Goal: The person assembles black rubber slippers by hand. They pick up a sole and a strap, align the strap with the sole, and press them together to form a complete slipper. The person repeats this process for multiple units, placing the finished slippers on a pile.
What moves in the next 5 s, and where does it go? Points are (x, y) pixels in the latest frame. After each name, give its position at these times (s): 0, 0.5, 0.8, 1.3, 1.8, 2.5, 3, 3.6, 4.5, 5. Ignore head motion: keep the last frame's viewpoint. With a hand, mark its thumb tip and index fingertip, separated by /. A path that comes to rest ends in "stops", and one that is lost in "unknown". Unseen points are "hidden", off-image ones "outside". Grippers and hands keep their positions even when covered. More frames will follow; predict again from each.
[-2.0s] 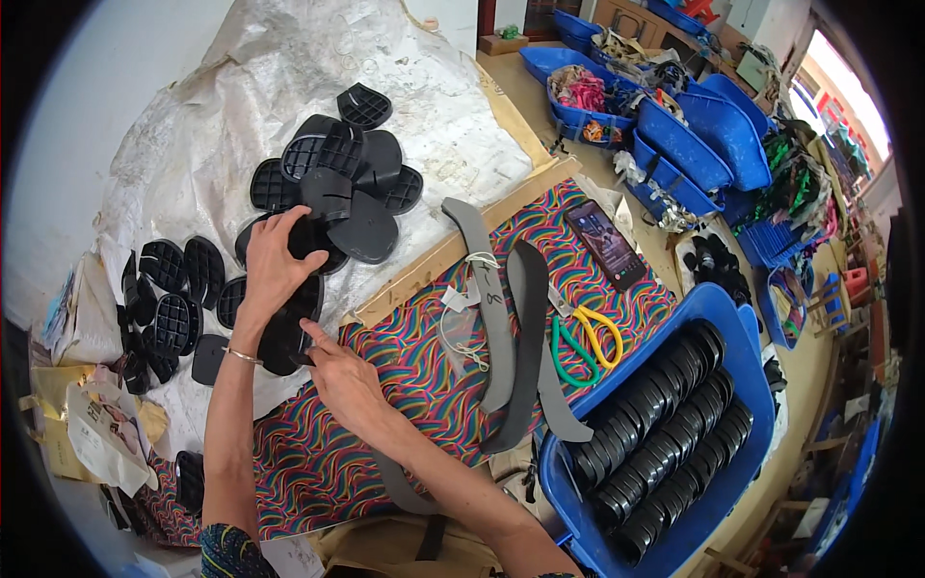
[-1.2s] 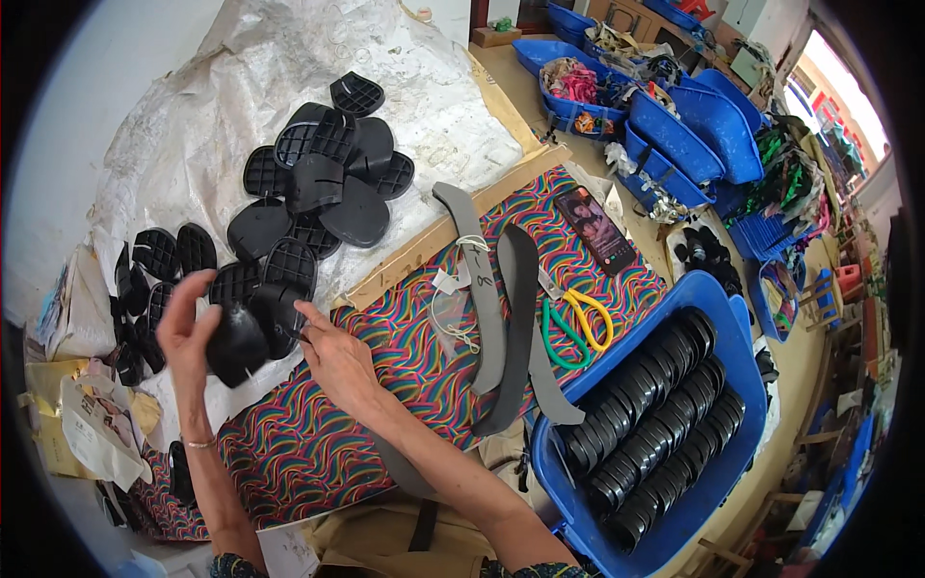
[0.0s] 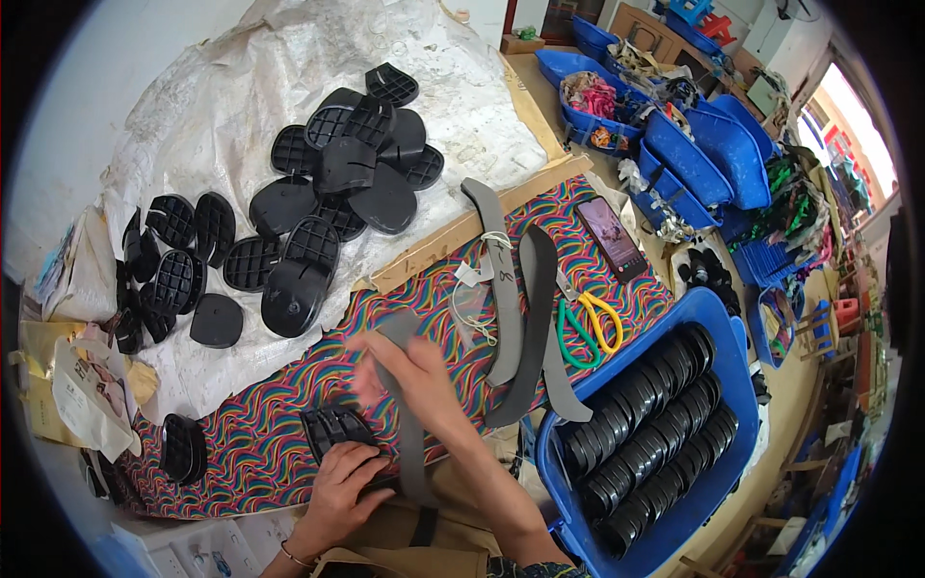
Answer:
black rubber sole piece with grid underside: (338, 432) (345, 444) (349, 457) (389, 427) (392, 423) (390, 420) (380, 409) (375, 403) (379, 461) (396, 453)
curved gray and black strap: (410, 426) (436, 400) (407, 385) (408, 384) (412, 379) (412, 381) (400, 390) (395, 393) (369, 426) (399, 447)
left hand: (386, 487)/(386, 468) (336, 438)/(310, 409) (350, 446)/(327, 417) (370, 402)/(370, 388) (369, 396)/(368, 389) (371, 395)/(373, 381) (352, 381)/(351, 365) (338, 377)/(334, 362) (290, 465)/(286, 392) (385, 466)/(399, 398)
right hand: (373, 342)/(350, 345) (427, 418)/(421, 416) (410, 398)/(410, 404) (415, 398)/(407, 380) (418, 400)/(411, 384) (417, 397)/(410, 375) (427, 430)/(412, 411) (421, 442)/(408, 425) (431, 440)/(416, 412) (422, 456)/(413, 427)

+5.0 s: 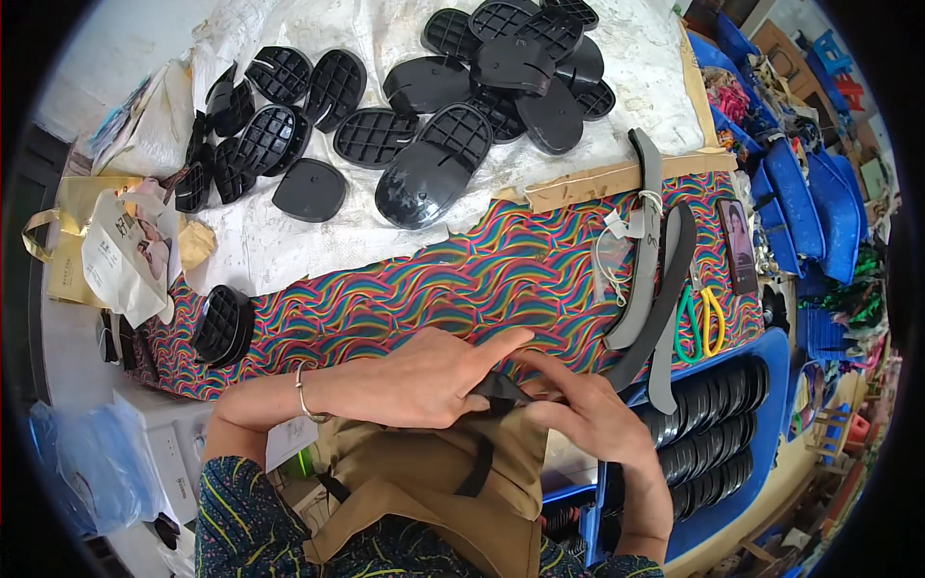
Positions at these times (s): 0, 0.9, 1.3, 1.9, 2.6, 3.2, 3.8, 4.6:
black rubber sole piece with grid underside: (496, 393) (502, 404) (478, 398) (473, 398) (513, 344) (508, 345) (526, 337) (527, 334)
curved gray and black strap: (502, 387) (549, 409) (535, 407) (498, 350) (527, 288) (537, 298) (548, 278) (550, 280)
left hand: (476, 404)/(519, 332) (486, 423)/(530, 378) (483, 417)/(491, 386) (481, 379)/(474, 331) (520, 319)/(527, 280) (521, 329)/(532, 291) (528, 314)/(537, 275) (531, 314)/(536, 274)
right hand: (529, 405)/(522, 368) (603, 400)/(607, 383) (575, 419)/(581, 402) (529, 411)/(536, 401) (540, 385)/(556, 355) (595, 352)/(593, 324) (545, 386)/(542, 367) (553, 390)/(550, 369)

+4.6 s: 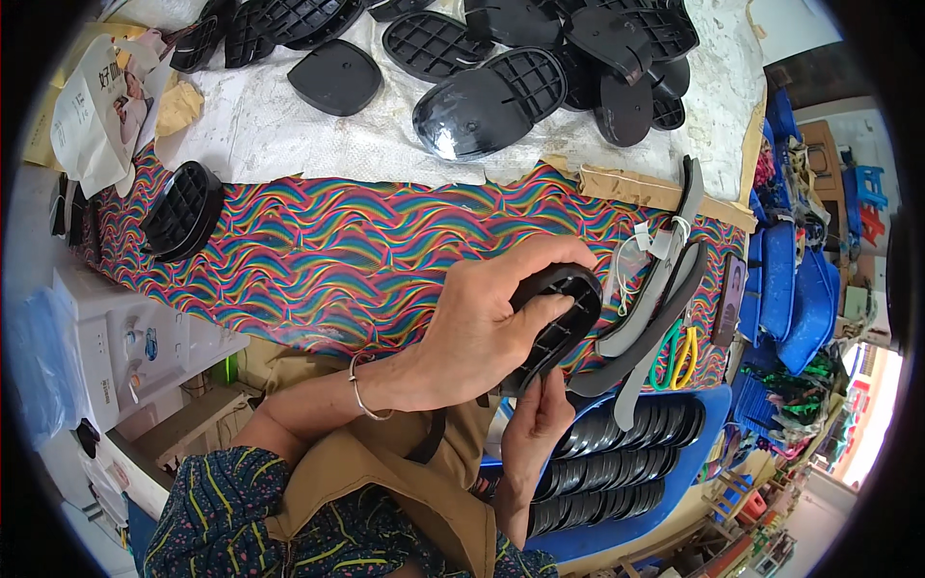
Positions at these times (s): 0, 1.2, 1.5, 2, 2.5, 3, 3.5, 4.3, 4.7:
black rubber sole piece with grid underside: (554, 324) (557, 345) (535, 343) (508, 327) (514, 345) (506, 360) (501, 325) (548, 348) (572, 340)
curved gray and black strap: (578, 270) (577, 326) (554, 308) (530, 276) (537, 285) (522, 297) (517, 263) (569, 279) (560, 291)
left hand: (565, 304)/(584, 264) (556, 333)/(581, 305) (531, 318)/(538, 283) (520, 302)/(514, 258) (532, 310)/(533, 265) (536, 340)/(552, 298) (529, 302)/(536, 256) (530, 270)/(574, 251) (533, 263)/(570, 266)
right hand: (532, 377)/(535, 354) (524, 391)/(537, 346) (575, 385)/(547, 337) (538, 355)/(537, 325) (557, 337)/(556, 315) (558, 323)/(559, 305) (518, 353)/(540, 312) (602, 347)/(580, 319) (621, 347)/(601, 315)

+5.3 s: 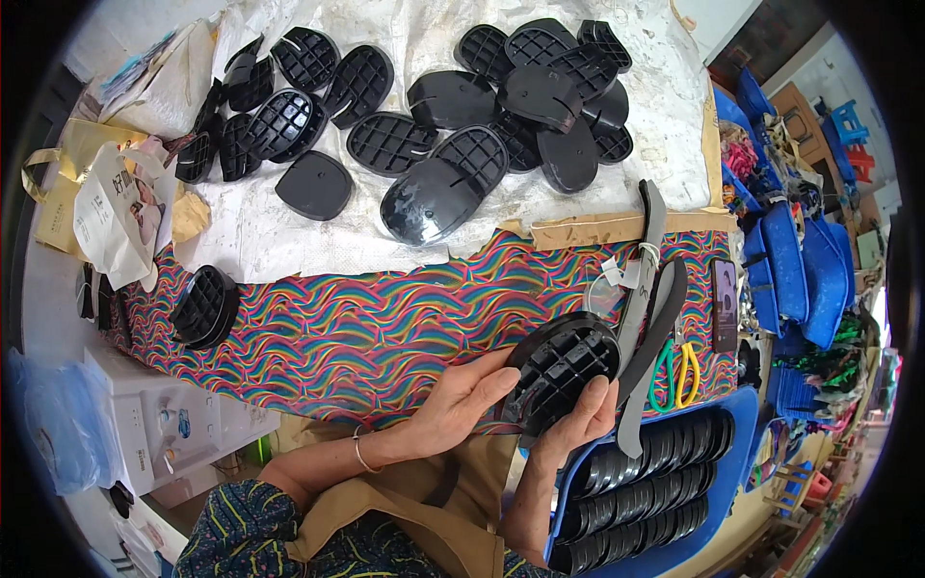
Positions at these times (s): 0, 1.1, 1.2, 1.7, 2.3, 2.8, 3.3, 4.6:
black rubber sole piece with grid underside: (561, 371) (533, 387) (535, 386) (534, 386) (468, 383) (432, 410) (457, 389) (477, 382)
curved gray and black strap: (546, 331) (536, 331) (538, 331) (543, 332) (470, 337) (444, 364) (464, 343) (486, 386)
left hand: (513, 373)/(529, 349) (508, 367)/(522, 326) (510, 367)/(521, 323) (519, 347)/(518, 330) (460, 375)/(491, 324) (439, 398)/(479, 348) (456, 376)/(473, 329) (467, 375)/(479, 318)
right hand: (609, 376)/(578, 383) (586, 379)/(557, 377) (583, 379)/(557, 372) (569, 384)/(554, 367) (527, 392)/(517, 360) (489, 381)/(483, 359) (512, 377)/(518, 341) (478, 404)/(492, 370)

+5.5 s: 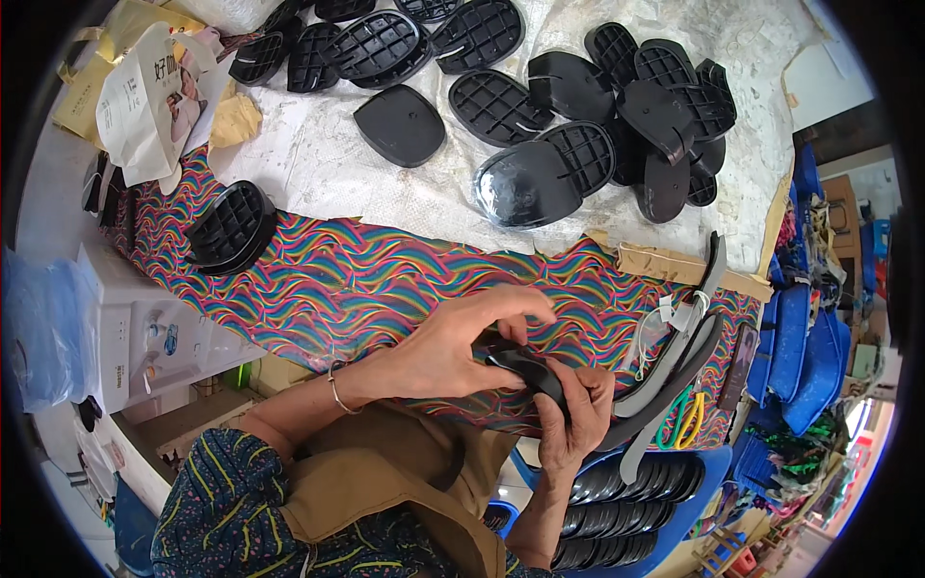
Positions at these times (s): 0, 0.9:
black rubber sole piece with grid underside: (517, 367) (537, 376)
left hand: (521, 380)/(550, 314) (517, 367)/(538, 340)

